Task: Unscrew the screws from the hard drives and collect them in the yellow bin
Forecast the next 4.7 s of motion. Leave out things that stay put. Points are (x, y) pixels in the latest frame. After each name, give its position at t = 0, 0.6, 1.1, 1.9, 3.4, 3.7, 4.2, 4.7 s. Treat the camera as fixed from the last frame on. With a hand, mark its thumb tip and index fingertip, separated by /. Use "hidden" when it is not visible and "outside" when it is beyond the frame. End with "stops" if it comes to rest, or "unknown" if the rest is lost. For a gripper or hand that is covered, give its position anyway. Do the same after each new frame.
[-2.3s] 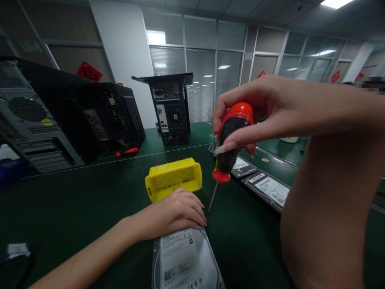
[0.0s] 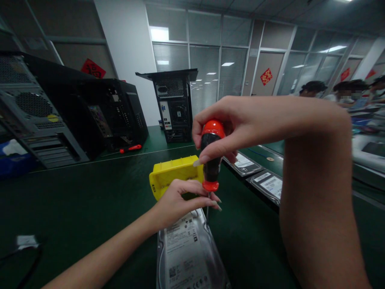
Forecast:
red and black screwdriver: (212, 165) (212, 166) (211, 166) (204, 166) (206, 173) (204, 172) (209, 171) (203, 170)
left hand: (216, 204)/(220, 206) (216, 202)/(220, 205) (217, 204)/(219, 206) (212, 223)/(215, 219) (218, 228)/(206, 218) (217, 227)/(207, 219) (215, 226)/(207, 220) (215, 227)/(206, 223)
right hand: (200, 165)/(199, 151) (199, 163)/(199, 152) (181, 138)/(203, 156) (196, 147)/(191, 150) (190, 164)/(186, 167) (202, 160)/(183, 164) (201, 163)/(192, 165) (198, 151)/(178, 147)

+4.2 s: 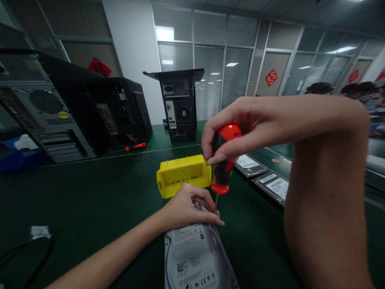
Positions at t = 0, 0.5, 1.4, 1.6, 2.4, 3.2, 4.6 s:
red and black screwdriver: (224, 168) (219, 166) (223, 164) (224, 163) (259, 147) (267, 153) (266, 159)
left hand: (222, 224)/(214, 218) (223, 225)/(213, 220) (218, 229)/(217, 225) (217, 229)/(216, 223) (214, 225)/(220, 230) (221, 224)/(221, 227) outside
right hand: (217, 160)/(205, 162) (215, 148)/(194, 144) (218, 158)/(208, 150) (220, 157)/(209, 150) (277, 132)/(250, 127) (275, 140)/(249, 137) (280, 149)/(249, 140)

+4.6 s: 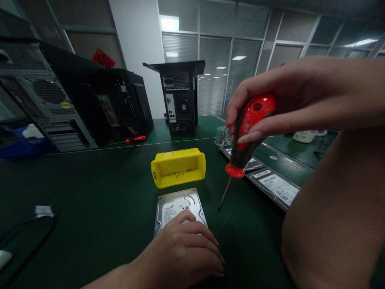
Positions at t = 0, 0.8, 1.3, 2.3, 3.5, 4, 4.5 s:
red and black screwdriver: (243, 148) (245, 150) (244, 151) (244, 152) (237, 155) (243, 173) hidden
left hand: (227, 274)/(225, 273) (224, 279)/(226, 270) (219, 265)/(226, 268) (218, 261)/(223, 264) (219, 263)/(226, 267) (216, 270)/(223, 269) outside/(222, 260)
right hand: (254, 137)/(230, 130) (260, 138)/(230, 130) (257, 140)/(231, 132) (256, 141)/(227, 132) (251, 129)/(216, 126) unknown

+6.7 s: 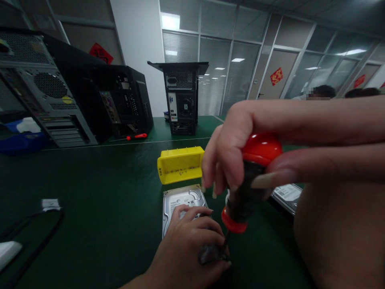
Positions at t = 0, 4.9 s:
left hand: (224, 264)/(225, 258) (222, 253)/(222, 246)

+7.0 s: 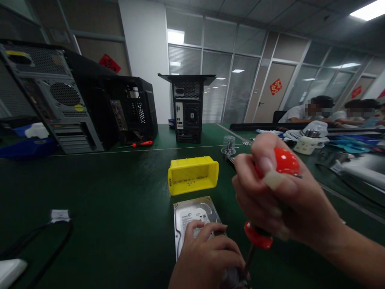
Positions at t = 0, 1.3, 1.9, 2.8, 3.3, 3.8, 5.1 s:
red and black screwdriver: (268, 206) (276, 197) (287, 201) (290, 202) (283, 203) (283, 205) (299, 210)
left hand: outside/(245, 275) (238, 273)/(244, 269) (241, 276)/(247, 269) outside/(245, 270) outside/(247, 276) outside/(247, 278) outside/(245, 274)
right hand: (275, 178)/(267, 172) (303, 166)/(277, 150) (293, 173)/(300, 157) (315, 174)/(300, 160) (313, 173)/(300, 139) (294, 188)/(291, 147) (349, 181)/(316, 153)

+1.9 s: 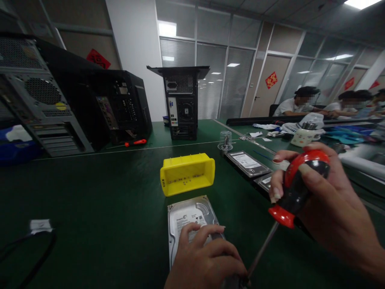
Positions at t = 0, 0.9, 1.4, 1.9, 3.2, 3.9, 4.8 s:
red and black screwdriver: (290, 202) (295, 205) (286, 206) (287, 209) (307, 216) (319, 225) (306, 214)
left hand: (240, 282)/(246, 274) outside/(245, 276) outside/(246, 283) outside/(246, 285) outside/(244, 281) outside/(245, 283) outside/(245, 282)
right hand: (297, 170)/(303, 151) (325, 172)/(304, 155) (322, 169)/(304, 130) (300, 189)/(295, 139) (372, 180)/(327, 146) outside/(332, 147) (379, 168)/(327, 164)

